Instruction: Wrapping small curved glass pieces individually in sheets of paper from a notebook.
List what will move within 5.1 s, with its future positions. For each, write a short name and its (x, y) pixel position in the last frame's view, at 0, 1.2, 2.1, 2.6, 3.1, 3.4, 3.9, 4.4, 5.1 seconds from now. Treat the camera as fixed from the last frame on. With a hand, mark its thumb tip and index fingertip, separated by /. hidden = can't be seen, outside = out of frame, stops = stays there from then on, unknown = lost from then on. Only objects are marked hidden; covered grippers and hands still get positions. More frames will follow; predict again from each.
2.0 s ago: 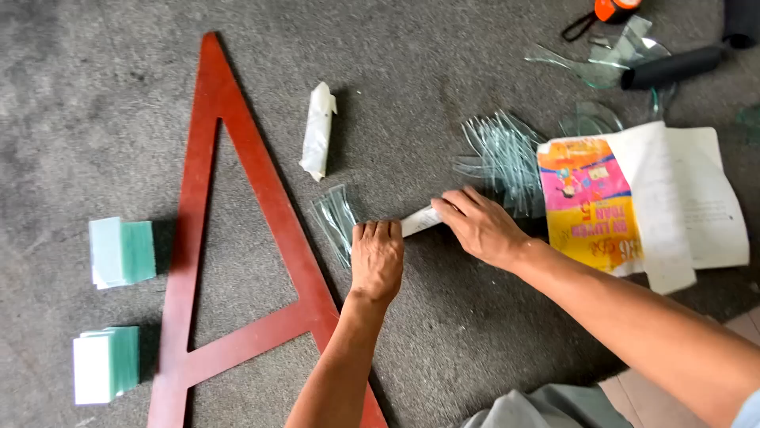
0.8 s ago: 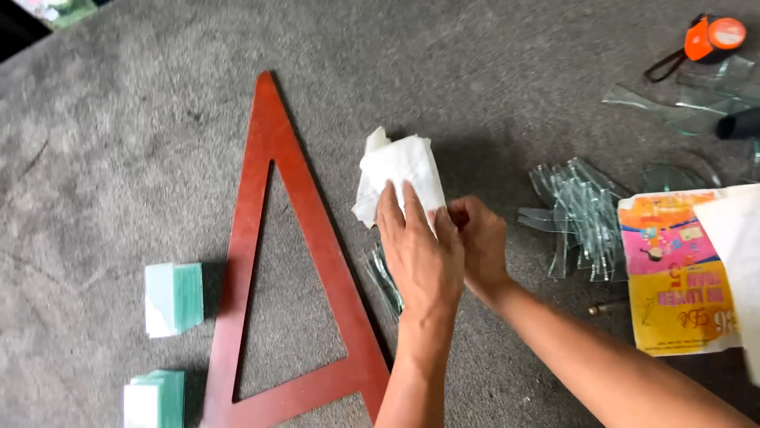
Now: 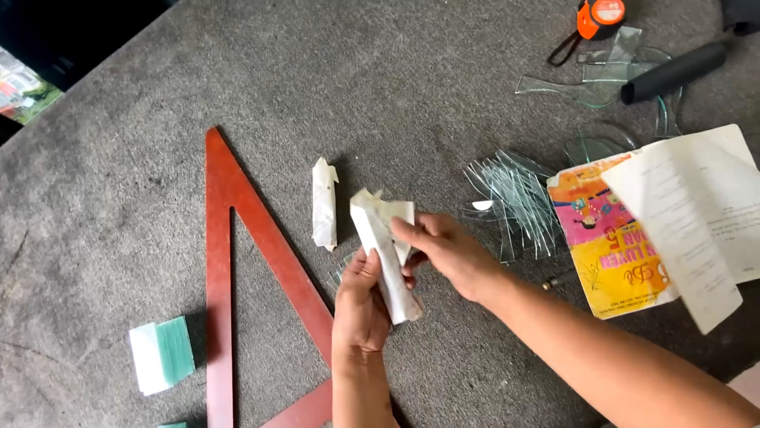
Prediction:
paper-wrapped glass bundle: (385, 253) (345, 200) stops
printed sheet of paper: (677, 232) (677, 232) (677, 232) (636, 254) (638, 269) (569, 346) (560, 391) (554, 366) (531, 372)
bunch of curved glass strips: (346, 266) (346, 266) (346, 266) (346, 266) (346, 266) (346, 266) (346, 266) (346, 266) (368, 289)
open notebook with colorful cover: (653, 226) (653, 226) (653, 226) (699, 218) (691, 221) (669, 224) (697, 212) stops
left hand: (372, 250)/(388, 238) (355, 237)/(311, 222) outside/(721, 269) (653, 259)/(652, 268) (640, 283)/(656, 303) (585, 391)/(595, 400) outside/(548, 423) (383, 339)/(372, 343) (379, 280)/(347, 303)
right hand: (393, 225)/(389, 248) (344, 180)/(361, 178) outside outside/(743, 133) (690, 159)/(700, 159) (692, 154)/(702, 151) (661, 326)/(637, 288) (588, 383)/(589, 330) (563, 362)/(567, 320)

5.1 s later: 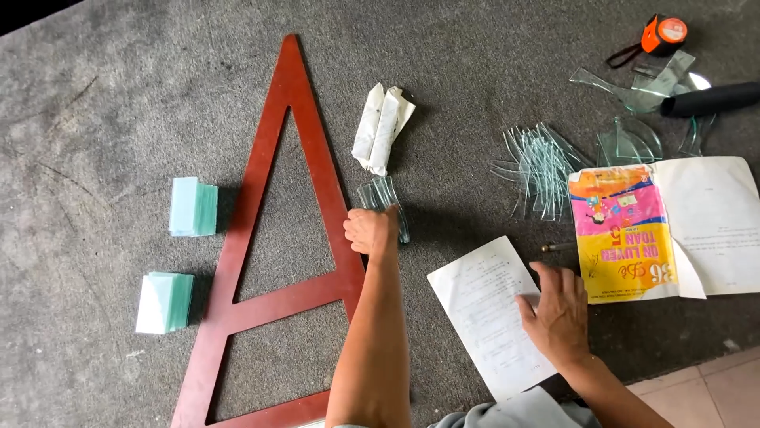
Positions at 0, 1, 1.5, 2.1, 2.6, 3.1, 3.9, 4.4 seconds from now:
printed sheet of paper: (493, 316) (497, 312) (495, 311) (493, 307) (497, 303) (497, 306) (474, 286) (488, 301)
bunch of curved glass strips: (384, 208) (380, 206) (385, 207) (383, 201) (383, 201) (378, 208) (407, 266) (464, 288)
left hand: (394, 204)/(363, 218) (362, 206)/(369, 205) (384, 196)/(374, 200) (398, 198)/(355, 201) (399, 196)/(348, 202) (398, 203)/(365, 204) (418, 251)/(409, 270) (464, 283)/(455, 295)
right hand: (520, 299)/(533, 264) (525, 306)/(544, 273) (521, 304)/(542, 273) (521, 302)/(537, 273) (524, 298)/(540, 272) (524, 298)/(542, 269) (492, 247)/(491, 235) (488, 316)/(490, 288)

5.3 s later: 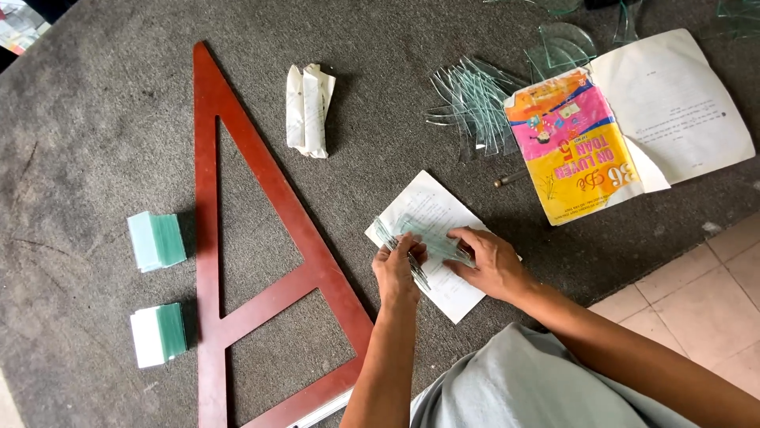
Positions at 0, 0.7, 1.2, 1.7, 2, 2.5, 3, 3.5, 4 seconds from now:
left hand: (406, 234)/(406, 239) (394, 255)/(394, 258) (391, 246)/(396, 252) (393, 259)/(399, 256) (405, 249)/(412, 250) (427, 253)/(436, 260) (391, 249)/(391, 241) (403, 243)/(416, 224) (413, 251)/(414, 238)
right hand: (448, 262)/(449, 237) (458, 283)/(448, 248) (458, 259)/(454, 261) (459, 253)/(461, 250) (432, 286)/(435, 263) (439, 281)/(448, 260) (443, 257)/(450, 251) (446, 253)/(452, 240) (458, 249)/(453, 230)

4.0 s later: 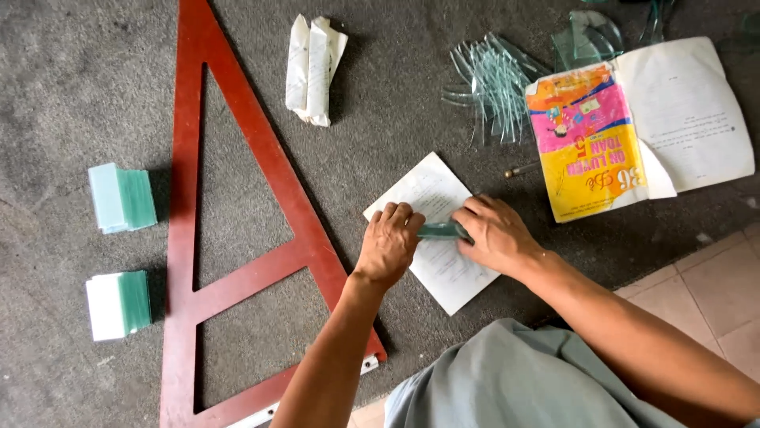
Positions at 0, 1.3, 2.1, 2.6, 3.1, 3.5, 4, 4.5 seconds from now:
printed sheet of paper: (442, 233) (442, 233) (442, 233) (442, 233) (456, 237) (455, 236) (460, 234) (453, 217)
bunch of curved glass strips: (438, 231) (455, 230) (451, 234) (453, 230) (453, 230) (456, 228) stops
left hand: (414, 238)/(417, 223) (426, 245)/(419, 211) (408, 232)/(414, 227) (371, 207)/(369, 188) (391, 232)/(383, 231) (446, 262)/(442, 220) (429, 233)/(437, 227) (448, 225)/(447, 220)
right hand: (462, 239)/(459, 219) (482, 265)/(501, 214) (484, 241)/(482, 230) (536, 233)/(541, 223) (534, 245)/(536, 243) (491, 313)/(482, 282) (494, 290)/(489, 290) (496, 232)/(488, 235)

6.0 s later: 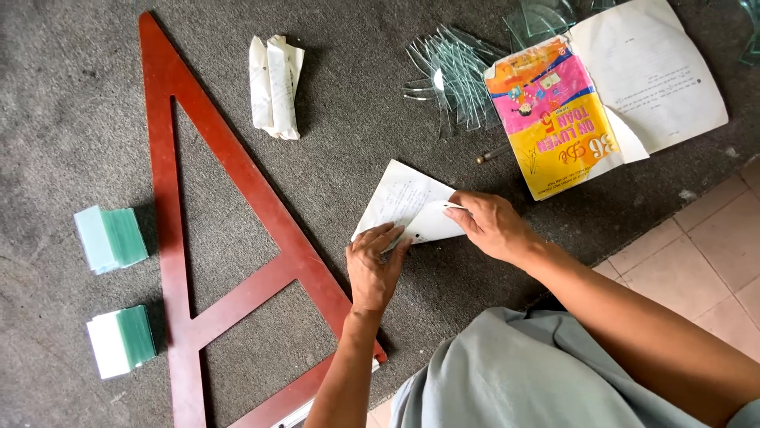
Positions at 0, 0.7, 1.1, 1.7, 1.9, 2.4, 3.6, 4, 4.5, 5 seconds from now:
left hand: (410, 237)/(405, 228) (408, 233)/(404, 235) (428, 237)/(426, 218) (408, 232)/(425, 237) (415, 233)/(424, 234) (419, 237)/(417, 224) (418, 220)/(433, 221) (423, 222)/(440, 215) (418, 222)/(438, 216) (422, 242)/(432, 200)
right hand: (450, 208)/(451, 214) (444, 247)/(434, 223) (443, 231)/(444, 224) (441, 238)/(447, 229) (440, 235)/(448, 228) (444, 226)/(444, 226) (501, 218)/(509, 230) (474, 206)/(491, 195) (467, 212)/(456, 201) (455, 222)/(454, 212)

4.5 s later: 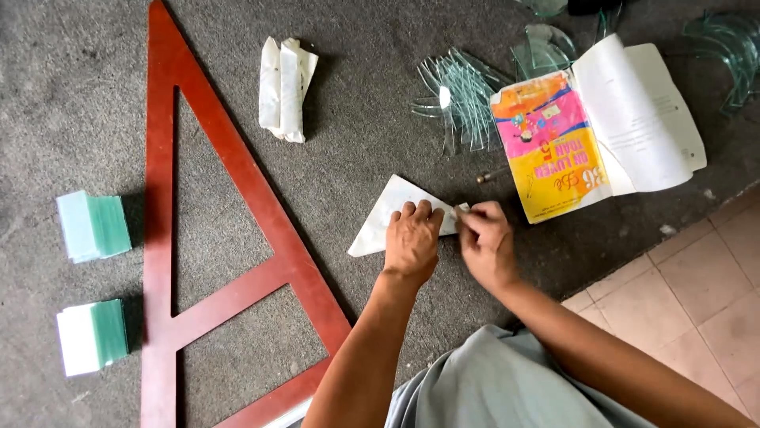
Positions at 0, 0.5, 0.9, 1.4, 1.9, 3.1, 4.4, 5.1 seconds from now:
printed sheet of paper: (410, 218) (403, 222) (406, 227) (412, 220) (412, 220) (418, 199) (424, 173) (422, 169)
left hand: (416, 229)/(435, 224) (421, 247)/(434, 207) (378, 237)/(359, 253) (385, 233)/(384, 236) (401, 248)/(397, 231) (402, 198)/(389, 200) (397, 171)/(396, 159) (403, 177)/(404, 170)
right hand: (464, 222)/(454, 211) (452, 231)/(451, 221) (451, 234)/(452, 226) (451, 228)/(453, 227) (455, 228)/(457, 227) (444, 201)/(446, 193) (455, 184)/(450, 165) (443, 179)/(439, 156)

